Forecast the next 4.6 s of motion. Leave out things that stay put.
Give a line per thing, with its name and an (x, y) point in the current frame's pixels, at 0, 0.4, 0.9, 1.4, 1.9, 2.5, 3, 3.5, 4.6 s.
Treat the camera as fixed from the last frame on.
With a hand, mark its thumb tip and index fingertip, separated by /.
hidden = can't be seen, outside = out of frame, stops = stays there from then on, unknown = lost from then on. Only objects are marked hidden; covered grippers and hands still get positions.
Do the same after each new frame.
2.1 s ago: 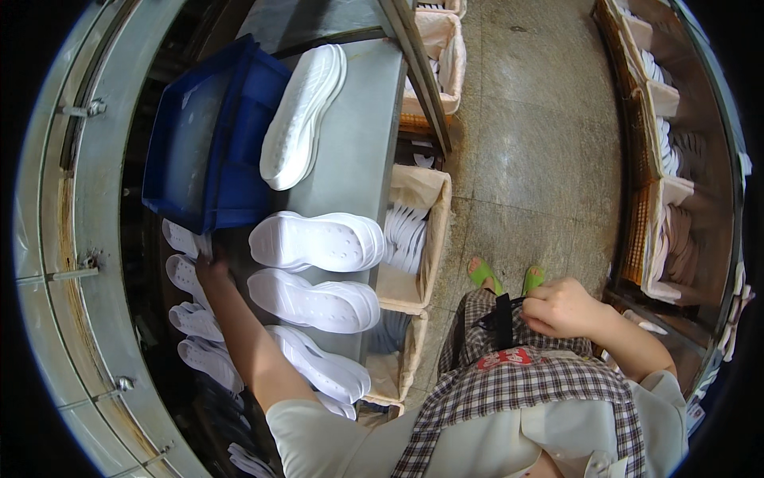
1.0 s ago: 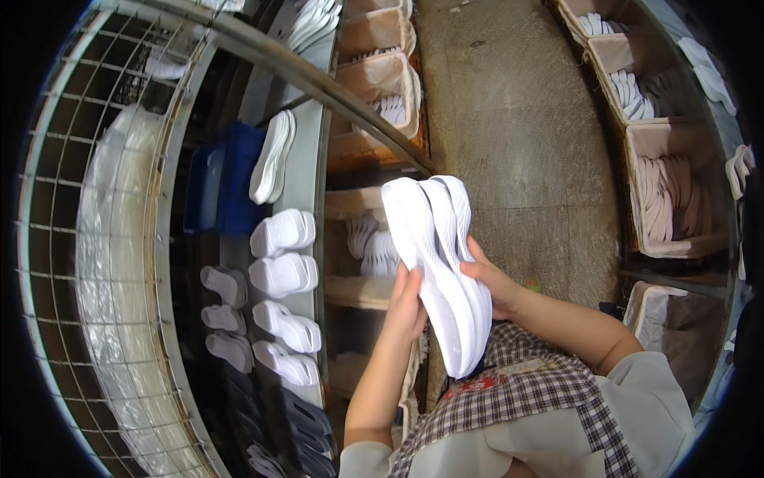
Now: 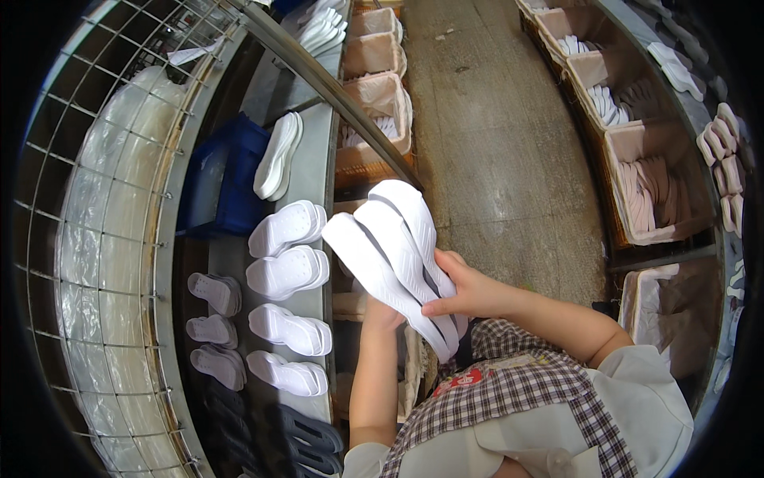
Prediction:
stack of white shoe soles: (394, 263) (382, 267) (375, 272) (327, 301) (327, 303) (386, 274) (275, 263) (270, 225) (262, 227)
left hand: (395, 263)/(401, 244) (383, 267)/(386, 242) (376, 276)/(381, 251) (323, 311)/(361, 259) (339, 298)/(356, 263) (377, 278)/(389, 258) (259, 268)/(273, 244) (253, 235)/(266, 229) (217, 304)/(219, 298)
right hand: (425, 311)/(422, 251) (427, 316)/(414, 257) (441, 272)/(417, 265) (491, 239)/(436, 222) (463, 264)/(415, 255) (454, 279)/(419, 257) (444, 260)/(433, 256) (477, 279)/(472, 280) (470, 299)/(468, 299)

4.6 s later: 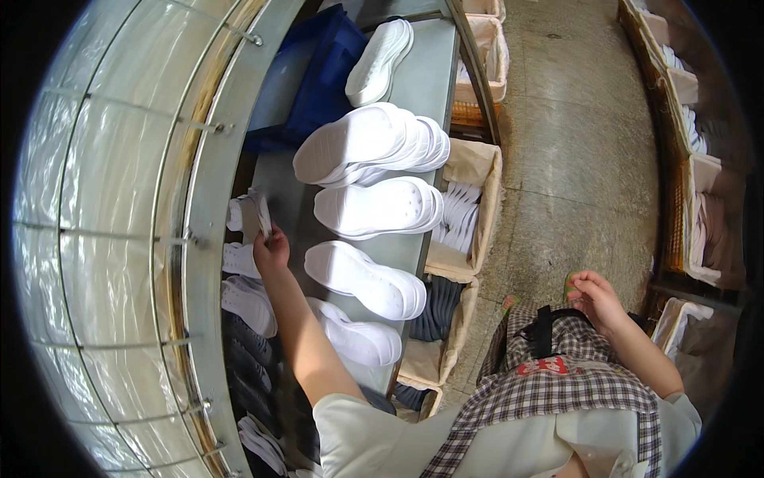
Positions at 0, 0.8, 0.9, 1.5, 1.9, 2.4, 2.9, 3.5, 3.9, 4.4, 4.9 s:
stack of white shoe soles: (251, 215) (522, 260) (527, 248) (549, 229) (534, 233) (538, 234) (546, 248) (550, 255) (494, 275) (503, 276) (559, 262)
left hand: (258, 230)/(262, 223) (503, 283)/(482, 247) (495, 255)/(487, 228) (520, 246)/(514, 208) (534, 253)/(509, 212) (536, 254)/(509, 210) (535, 243)/(539, 217) (528, 246)/(531, 230) (501, 262)/(529, 231) (517, 263)/(538, 230) (540, 260)/(541, 250)
right hand: (578, 283)/(574, 282) (586, 286)/(541, 238) (591, 283)/(553, 233) (615, 281)/(580, 223) (597, 296)/(575, 239) (591, 301)/(576, 254) (594, 292)/(586, 256) (616, 275)/(581, 230) (632, 245)/(597, 224) (637, 248)/(598, 224) (598, 257)/(564, 251)

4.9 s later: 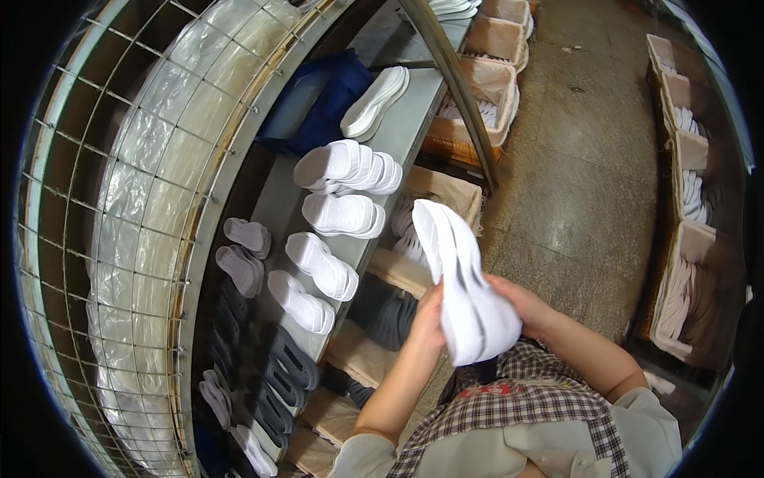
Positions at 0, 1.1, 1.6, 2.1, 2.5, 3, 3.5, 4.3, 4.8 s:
stack of white shoe soles: (332, 164) (341, 173) (402, 149) (534, 71) (578, 43) (585, 54) (592, 46) (592, 60) (554, 103)
stack of white shoe soles: (463, 284) (349, 236) (383, 223) (480, 146) (524, 99) (560, 87) (571, 61) (536, 77) (429, 108)
stack of white shoe soles: (378, 173) (374, 172) (447, 155) (594, 91) (620, 57) (608, 60) (593, 55) (577, 51) (556, 89)
stack of white shoe soles: (343, 215) (303, 178) (419, 184) (567, 127) (588, 89) (587, 82) (554, 34) (560, 69) (421, 89)
left hand: (446, 279)/(456, 273) (321, 227)/(339, 219) (355, 203)/(384, 197) (458, 112)/(488, 124) (512, 72)/(533, 89) (558, 78)/(543, 86) (570, 53)/(547, 57) (538, 65)/(517, 73) (430, 106)/(410, 96)
right hand: (489, 285)/(469, 276) (334, 152)/(348, 177) (381, 125)/(383, 169) (511, 45)/(496, 93) (563, 31)/(545, 66) (599, 68)/(593, 74) (599, 54)/(597, 63) (595, 64)/(594, 74) (559, 96)/(558, 105)

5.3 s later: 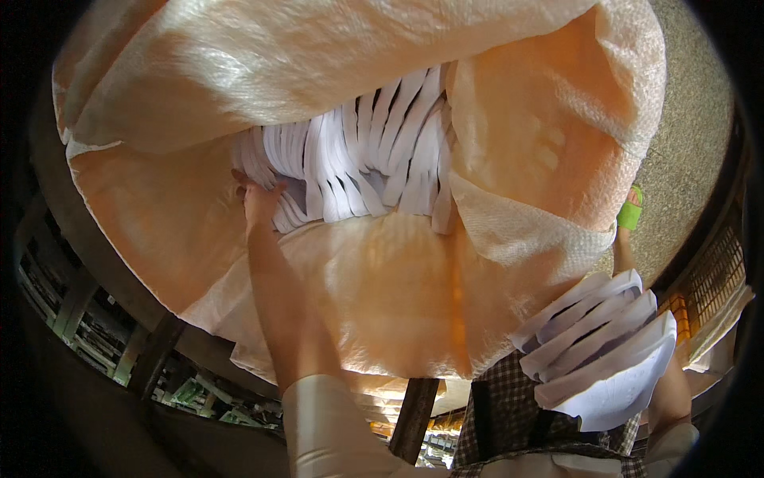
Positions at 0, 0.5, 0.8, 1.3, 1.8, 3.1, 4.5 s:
stack of white shoe soles: (609, 370) (607, 424) (542, 458) (179, 200) (210, 160) hidden hidden
stack of white shoe soles: (265, 173) (265, 189) (265, 189) (265, 189) (265, 189) hidden hidden
stack of white shoe soles: (579, 320) (604, 370) (565, 389) (205, 196) (232, 154) hidden hidden
left hand: (283, 186)/(239, 178) (554, 425)/(623, 318) (414, 424)/(427, 333) (195, 228)/(164, 231) (234, 181)/(203, 186) (472, 468)/(468, 462) (297, 442)/(296, 435)
right hand: (599, 359)/(588, 256) (622, 398)/(619, 314) (644, 431)/(676, 340) (505, 315)/(492, 301) (509, 327)/(508, 307) (672, 358)/(670, 358) outside

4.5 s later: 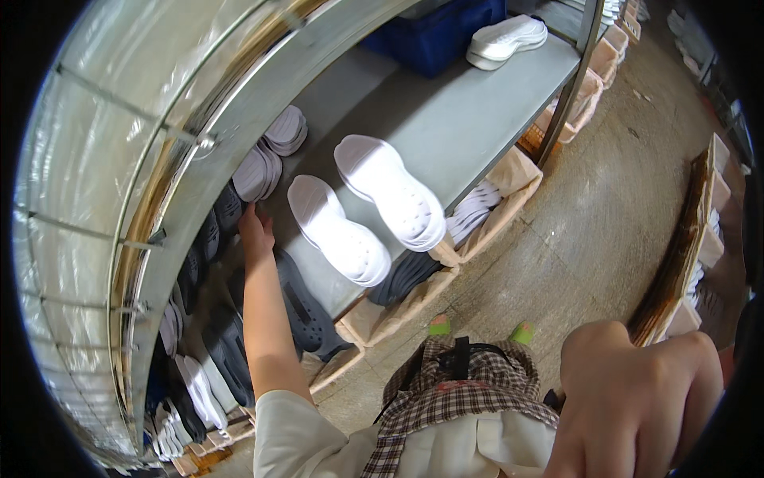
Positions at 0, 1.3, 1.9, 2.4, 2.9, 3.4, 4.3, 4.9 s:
stack of white shoe soles: (255, 173) (492, 312) (495, 343) (476, 330) (486, 351) (440, 372) (389, 368) (348, 330)
left hand: (250, 202)/(249, 204) (447, 407)/(443, 334) (448, 330)/(474, 292) (464, 325)/(468, 287) (473, 328)/(488, 294) (446, 346)/(484, 315) (398, 341)/(441, 313) (320, 271)/(346, 243)

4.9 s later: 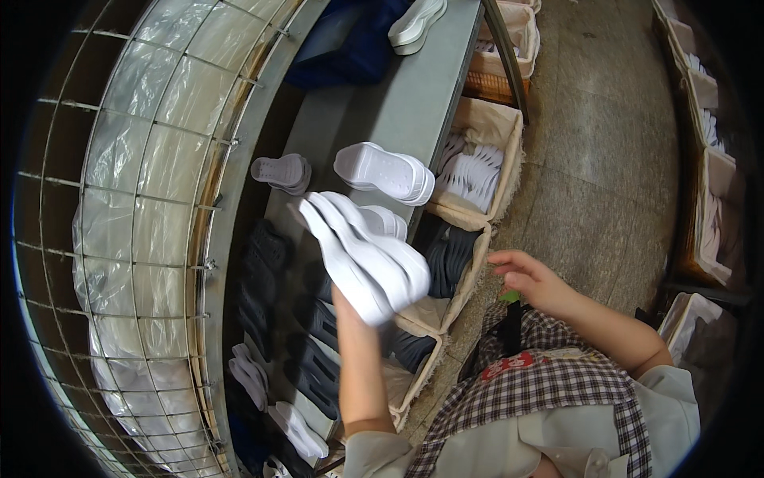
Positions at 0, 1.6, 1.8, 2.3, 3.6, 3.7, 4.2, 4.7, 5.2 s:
stack of white shoe soles: (362, 257) (344, 224) stops
stack of white shoe soles: (281, 172) (265, 160) (272, 136) (569, 174) (545, 205) (538, 212) (552, 220) (550, 223) (527, 234)
left hand: (337, 236)/(347, 207) (268, 177)/(271, 171) (264, 171)/(274, 162) (535, 265)/(528, 210) (529, 220)/(526, 193) (526, 217)/(518, 193) (517, 221)/(524, 207) (512, 225)/(517, 211) (474, 242)/(517, 221)
right hand: (502, 282)/(490, 262) (373, 286)/(417, 317) (440, 316)/(466, 316) (589, 223)/(566, 176) (561, 279)/(567, 211) (563, 264)/(571, 205) (595, 228)/(565, 216) (582, 258)/(564, 223) (637, 228)/(588, 202)

